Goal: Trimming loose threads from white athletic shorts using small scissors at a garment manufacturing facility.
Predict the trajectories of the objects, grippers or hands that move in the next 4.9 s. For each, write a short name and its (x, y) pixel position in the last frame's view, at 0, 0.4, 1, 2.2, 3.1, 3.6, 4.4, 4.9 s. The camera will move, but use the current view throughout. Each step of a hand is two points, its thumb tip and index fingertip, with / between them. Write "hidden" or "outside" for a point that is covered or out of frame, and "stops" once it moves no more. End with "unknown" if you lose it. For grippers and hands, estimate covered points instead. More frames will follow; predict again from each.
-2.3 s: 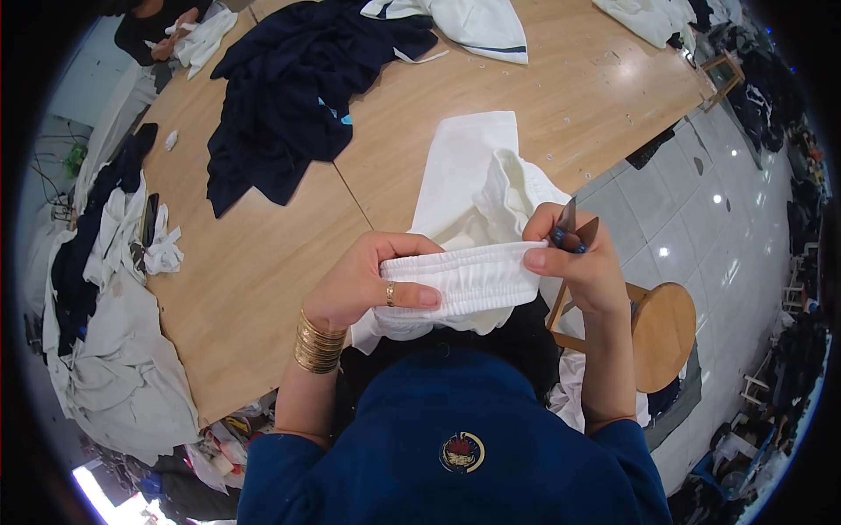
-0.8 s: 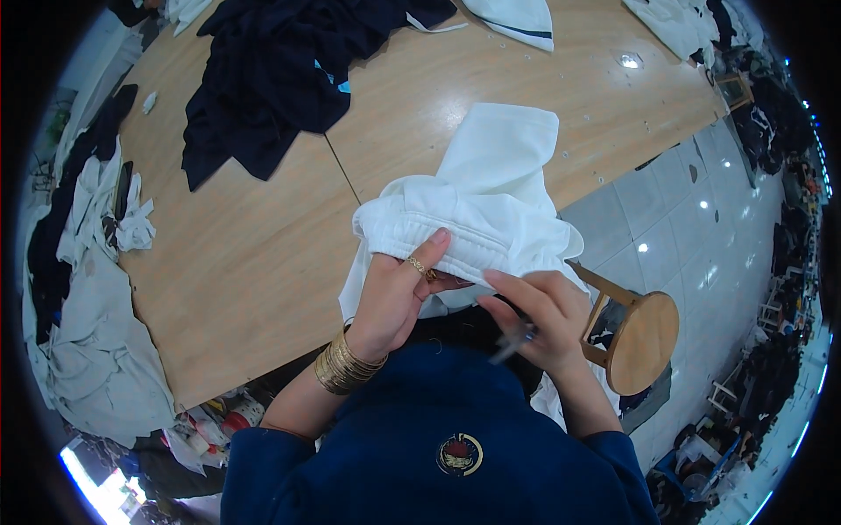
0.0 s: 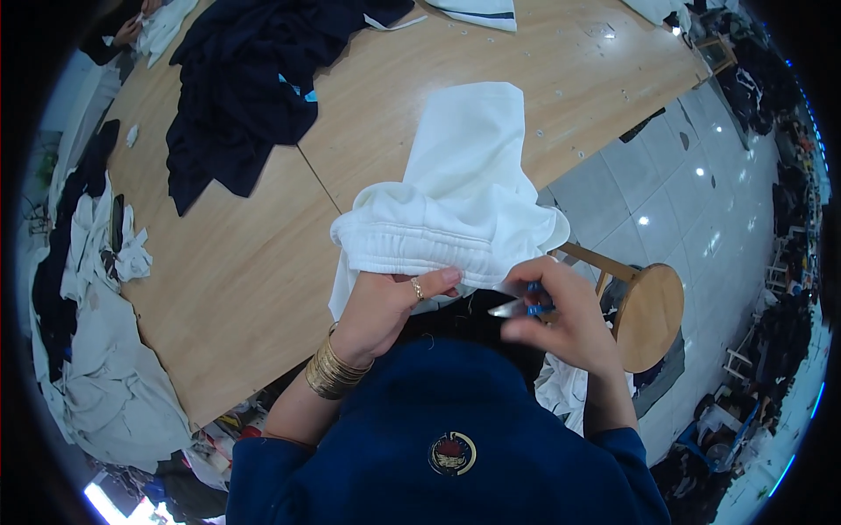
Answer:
small blue-handled thread scissors: (523, 306) (515, 290) (511, 294) (502, 287) (505, 292) (501, 290) (505, 312) (558, 279)
left hand: (455, 279)/(450, 236) (450, 280)/(455, 249) (453, 282)/(470, 261) (433, 285)/(418, 236) (446, 287)/(440, 255) (435, 281)/(436, 249) (454, 283)/(457, 251) (469, 290)/(469, 261)
right hand: (500, 318)/(513, 286) (496, 304)/(517, 281) (492, 306)/(512, 286) (486, 307)/(509, 278) (482, 306)/(511, 280) (476, 302)/(504, 282) (494, 291)/(487, 270) (519, 284)/(517, 287)

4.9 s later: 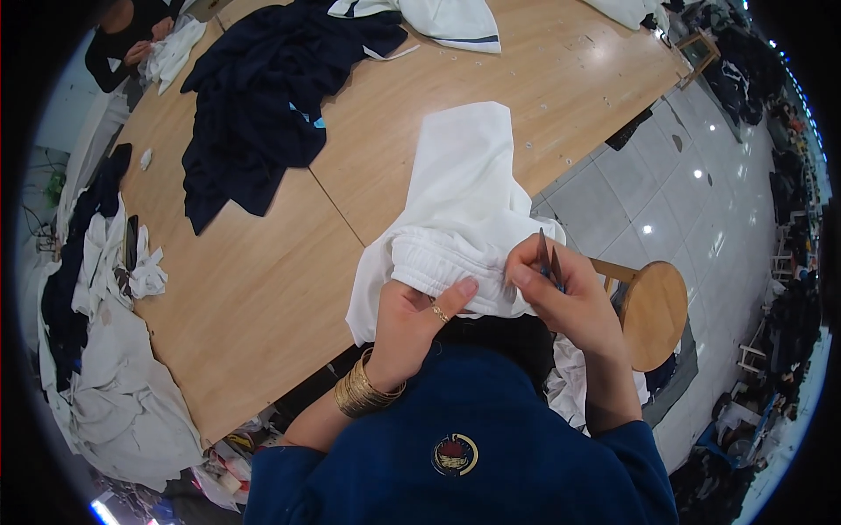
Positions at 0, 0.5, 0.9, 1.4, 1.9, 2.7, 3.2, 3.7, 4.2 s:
small blue-handled thread scissors: (549, 266) (547, 309) (526, 281) (514, 274) (516, 254) (482, 263) (480, 262) stops
left hand: (469, 284)/(469, 260) (461, 273)/(465, 248) (479, 302)/(476, 270) (463, 270)/(470, 242) (458, 240)/(456, 231) (452, 244)/(451, 238) (449, 242)/(448, 236) (442, 234)/(443, 233) (425, 233)/(421, 228)
right hand: (514, 274)/(513, 278) (497, 309)/(515, 271) (515, 282)/(512, 252) (495, 274)/(493, 245) (497, 256)/(517, 236) (465, 273)/(491, 264) (464, 273)/(492, 267) (459, 266)/(490, 262) (461, 262)/(491, 256)

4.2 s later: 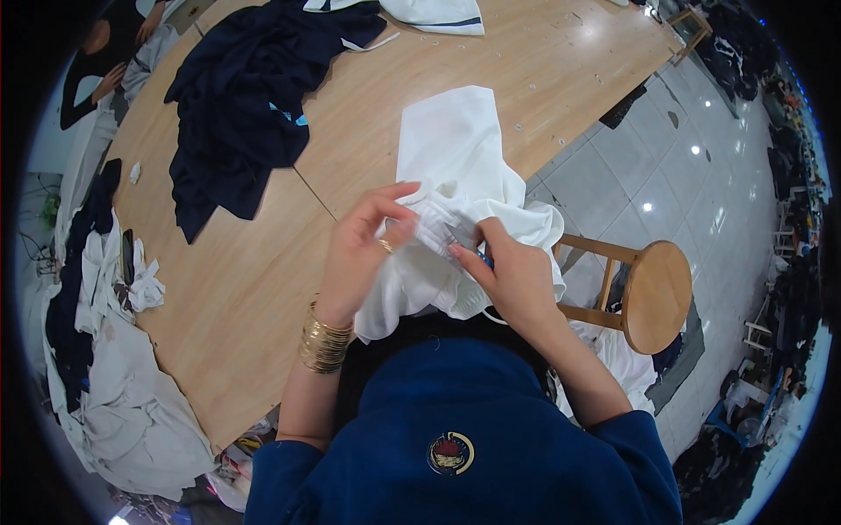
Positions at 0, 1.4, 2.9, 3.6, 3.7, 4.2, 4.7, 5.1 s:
white athletic shorts: (453, 213) (477, 236) (476, 230) (468, 226) (468, 216) (462, 229) stops
small blue-handled thread scissors: (473, 245) (643, 219) (644, 247) (595, 251) (568, 253) (613, 285) (593, 280) (562, 285)
left hand: (414, 225)/(409, 219) (386, 151)/(395, 177) (502, 319)/(511, 282) (486, 299)/(486, 283) (493, 300)/(490, 282) (493, 310)/(507, 277) (493, 322)/(509, 282) (484, 320)/(503, 283)
right hand: (454, 252)/(485, 244) (606, 261)/(599, 227) (602, 285)/(602, 265) (564, 273)/(562, 266) (539, 273)/(536, 267) (558, 275)/(565, 257) (543, 276)/(548, 262) (529, 307)/(545, 262)

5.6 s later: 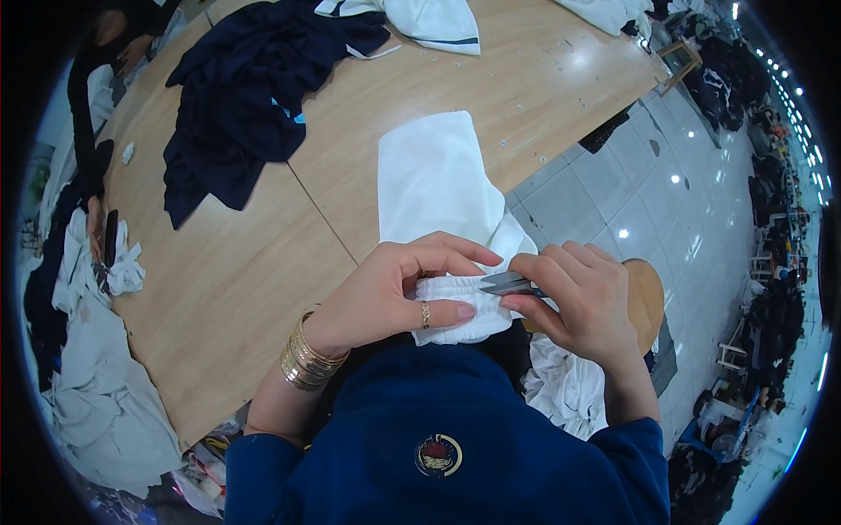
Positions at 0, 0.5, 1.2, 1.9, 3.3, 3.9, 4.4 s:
small blue-handled thread scissors: (516, 283) (556, 265) (578, 270) (564, 257) (526, 279) (517, 281) (529, 279)
left hand: (470, 318)/(484, 285) (469, 318)/(482, 286) (445, 295)/(451, 275) (448, 302)/(453, 283) (448, 293)/(462, 278) (448, 291)/(464, 275) (449, 292)/(454, 273)
right hand: (505, 302)/(519, 271) (520, 289)/(531, 250) (535, 291)/(540, 284) (524, 273)/(540, 220) (504, 300)/(523, 268) (493, 297)/(524, 272) (492, 301)/(523, 262)

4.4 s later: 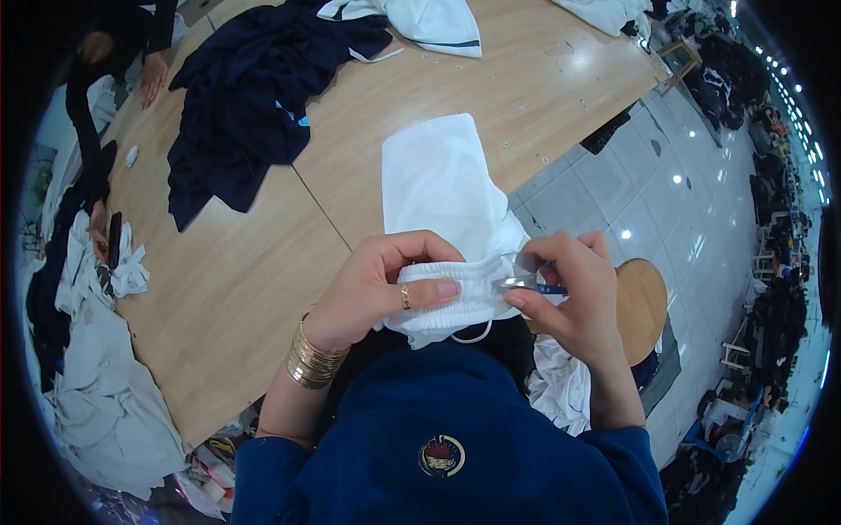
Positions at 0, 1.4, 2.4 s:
white athletic shorts: (455, 231) (481, 226) (601, 70)
small blue-handled thread scissors: (534, 278) (693, 242) (731, 92)
left hand: (455, 291)/(460, 272) (238, 204)/(250, 183) unknown
right hand: (497, 300)/(527, 262) (667, 240)/(660, 232) (716, 89)/(719, 71)

